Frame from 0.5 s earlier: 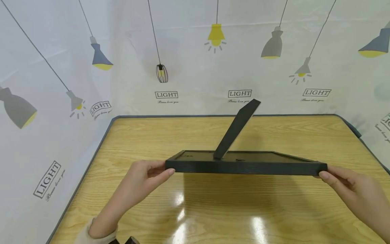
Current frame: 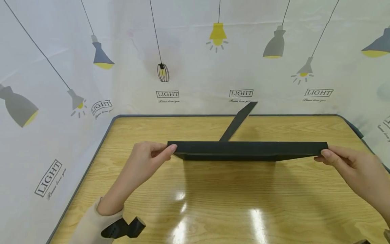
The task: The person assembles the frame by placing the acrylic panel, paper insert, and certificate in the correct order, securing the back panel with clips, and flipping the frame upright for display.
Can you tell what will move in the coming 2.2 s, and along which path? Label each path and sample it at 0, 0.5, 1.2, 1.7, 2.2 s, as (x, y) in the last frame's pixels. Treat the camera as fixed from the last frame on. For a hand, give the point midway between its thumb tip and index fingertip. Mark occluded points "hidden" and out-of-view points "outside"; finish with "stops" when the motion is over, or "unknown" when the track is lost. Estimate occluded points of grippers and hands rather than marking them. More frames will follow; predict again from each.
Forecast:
black certificate frame: (241, 151) (237, 146) (235, 148) (235, 157) (232, 159)
left hand: (177, 148) (176, 137) (173, 132) (171, 133) (170, 133)
right hand: (314, 150) (311, 134) (305, 123) (304, 126) (298, 125)

